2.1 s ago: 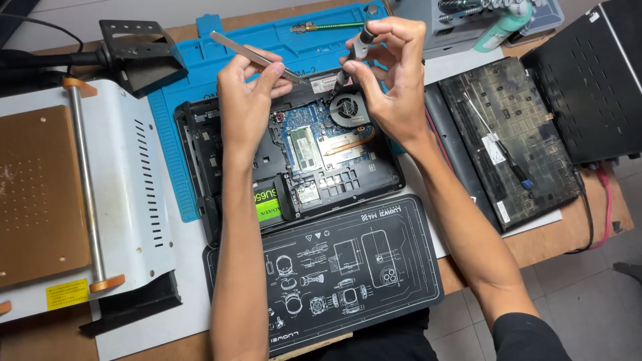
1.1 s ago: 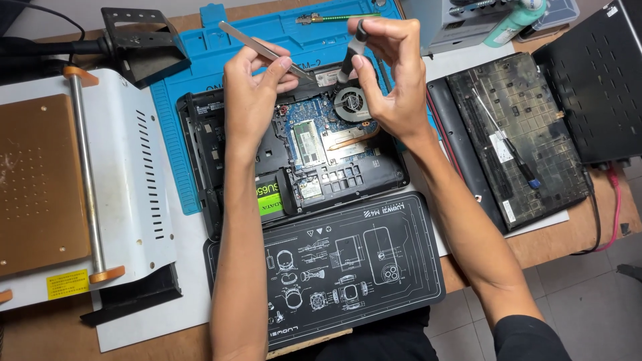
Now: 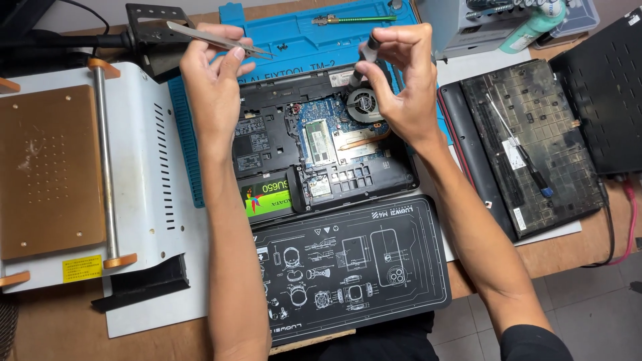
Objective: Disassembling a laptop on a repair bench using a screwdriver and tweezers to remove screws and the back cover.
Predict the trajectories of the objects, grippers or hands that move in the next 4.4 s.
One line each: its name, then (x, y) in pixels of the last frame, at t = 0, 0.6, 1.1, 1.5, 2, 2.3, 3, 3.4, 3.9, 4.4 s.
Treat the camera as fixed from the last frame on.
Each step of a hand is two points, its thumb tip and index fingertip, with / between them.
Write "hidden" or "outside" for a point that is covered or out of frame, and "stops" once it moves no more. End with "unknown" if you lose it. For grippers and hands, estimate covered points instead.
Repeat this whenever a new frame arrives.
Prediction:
metal tweezers: (219, 40) (237, 36) (272, 70) (262, 85) stops
silver and black precision screwdriver: (365, 58) (364, 57) (357, 61) (356, 65) (347, 74) (386, 60) (352, 245) hidden hidden hidden
long screwdriver with blue cap: (520, 147) (520, 147) (520, 147) (520, 147) (520, 147) (520, 147) (520, 147) (520, 147) (522, 137) (541, 135)
left hand: (238, 49)/(240, 35) (233, 63)/(235, 41) (246, 88)/(262, 63) (247, 96)/(257, 69) (248, 91)/(262, 63) (259, 76)/(270, 65) (330, 86)/(332, 78) (509, 177)/(503, 145) (506, 153)/(480, 131) (483, 139)/(475, 132)
right hand: (359, 61)/(379, 35) (357, 66)/(377, 42) (350, 74)/(366, 46) (352, 76)/(369, 52) (350, 82)/(354, 61) (373, 73)/(420, 14) (355, 254)/(347, 227) (527, 159)/(545, 145) (529, 156)/(532, 157) (555, 156)/(560, 158)

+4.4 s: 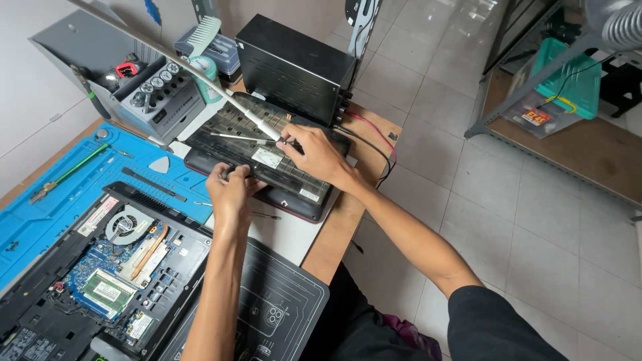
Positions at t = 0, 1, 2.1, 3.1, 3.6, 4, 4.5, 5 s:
black laptop back cover: (269, 150) (160, 243) (124, 326) (102, 326) (115, 319) (110, 321) (103, 323) (102, 322)
long screwdriver with blue cap: (263, 140) (275, 135) stops
left hand: (244, 168)/(239, 165) (96, 267)/(96, 247) (190, 343)/(188, 311) (149, 327)/(128, 310) (40, 308)/(61, 291) (29, 321)/(55, 295) (8, 336)/(35, 306) (49, 305)/(42, 302)
right hand: (281, 145)/(285, 144) (217, 190)/(207, 169) (163, 221)/(152, 205) (204, 344)/(147, 311) (189, 324)/(148, 313) (189, 323)/(146, 315) (187, 321)/(147, 315) (182, 326)/(147, 327)

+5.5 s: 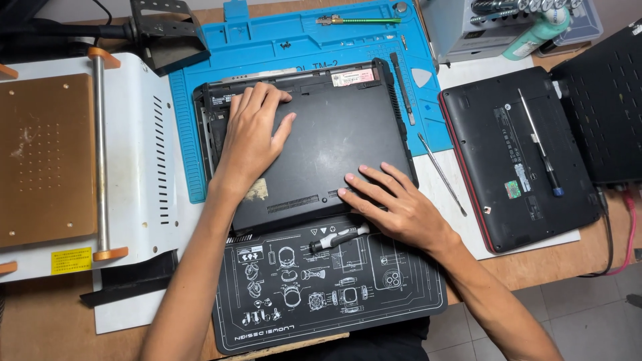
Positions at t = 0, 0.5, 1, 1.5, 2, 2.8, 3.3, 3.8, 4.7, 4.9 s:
black laptop with silver trim: (304, 140) (304, 140) (304, 140) (304, 140) (304, 140) (304, 140) (305, 140) (334, 187) (332, 100) (295, 117)
black laptop back cover: (314, 157) (313, 159) (312, 155) (313, 158) (316, 162) (316, 162) (318, 158) (350, 210) (335, 109) (286, 157)
silver and black precision screwdriver: (339, 238) (339, 238) (339, 238) (340, 242) (444, 128) (445, 149) stops
left hand: (292, 116)/(289, 103) (296, 121)/(297, 104) (295, 123)/(300, 104) (296, 125)/(300, 102) (301, 113)/(299, 92) (304, 73)/(286, 79) (304, 71)/(279, 42) (317, 108)/(288, 114) (327, 182)/(323, 166) (313, 175)/(323, 168)
right hand: (354, 207)/(340, 192) (351, 208)/(338, 195) (346, 208)/(337, 191) (342, 245)/(340, 225) (440, 141)/(451, 131) (364, 241)/(343, 216) (360, 236)/(345, 208) (388, 230)/(394, 198) unknown

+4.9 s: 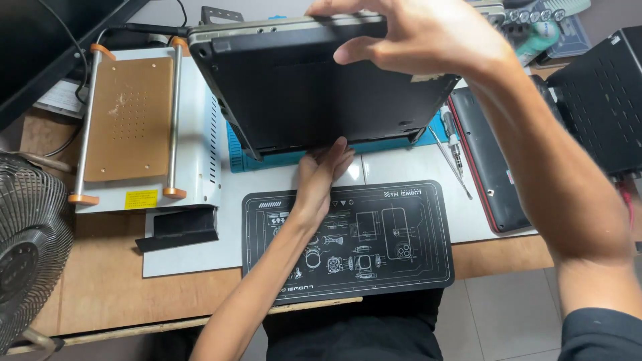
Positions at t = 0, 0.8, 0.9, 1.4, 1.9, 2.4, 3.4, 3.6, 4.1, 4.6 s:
black laptop with silver trim: (336, 80) (331, 78) (331, 77) (351, 74) (346, 78) (342, 70) (332, 72) (338, 70) (323, 65) (319, 47)
black laptop back cover: (336, 88) (327, 86) (327, 85) (358, 77) (356, 83) (339, 75) (313, 74) (310, 79) (316, 62) (292, 40)
left hand: (342, 142)/(348, 145) (315, 118)/(274, 58) (297, 108)/(263, 18) (288, 99)/(265, 35) (397, 83)/(365, 37) (449, 45)/(390, 30) (459, 58)/(421, 49) (460, 56)/(424, 43) (264, 38)/(248, 34) (249, 17)/(247, 10)
right hand: (340, 56)/(314, 12) (331, 71)/(307, 22) (330, 74)/(312, 24) (422, 74)/(443, 36) (450, 44)/(452, 27) (474, 30)/(463, 41) (473, 33)/(461, 40) (475, 35)/(466, 30) (389, 4)/(387, 8) outside

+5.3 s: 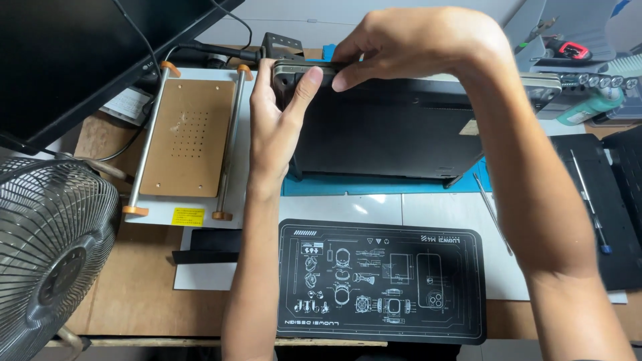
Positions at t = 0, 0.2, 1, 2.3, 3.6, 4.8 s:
black laptop with silver trim: (391, 122) (391, 125) (398, 125) (402, 128) (389, 131) (395, 156)
left hand: (314, 71)/(302, 67) (312, 74)/(303, 60) (310, 79)/(303, 73) (318, 82)/(304, 74) (383, 143)/(388, 65) (300, 156)/(298, 146)
right hand: (335, 86)/(342, 80) (336, 91)/(337, 67) (335, 105)/(352, 83) (451, 110)/(457, 84) (475, 160)/(498, 113) (486, 148)/(482, 146)

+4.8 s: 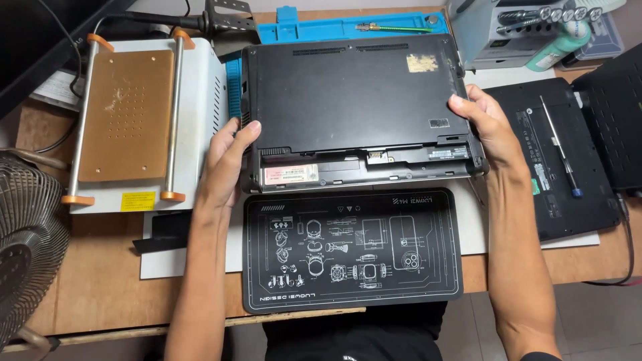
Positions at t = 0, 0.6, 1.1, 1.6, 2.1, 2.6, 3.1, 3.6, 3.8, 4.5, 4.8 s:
black laptop with silver trim: (356, 114) (357, 146) (358, 148) (356, 151) (356, 153) (348, 158) (342, 162) stops
black laptop back cover: (356, 97) (354, 126) (355, 131) (354, 132) (353, 134) (345, 143) (341, 149) stops
left hand: (256, 124)/(257, 115) (259, 145)/(264, 165) (268, 165)/(253, 153) (330, 195)/(342, 172) (327, 191)/(340, 170) (327, 202)/(338, 186) (333, 201)/(336, 190) (327, 204)/(332, 184) (326, 200)/(330, 183) (327, 196)/(336, 183) (328, 197)/(344, 186)
right hand: (450, 96)/(447, 96) (441, 118)/(445, 124) (439, 127)/(438, 129) (440, 124)/(432, 129) (440, 129)/(433, 131) (426, 142)/(442, 149) (313, 129)/(316, 102) (275, 116)/(292, 103) (271, 109)/(293, 103) (318, 125)/(309, 101) (389, 102)/(388, 93)

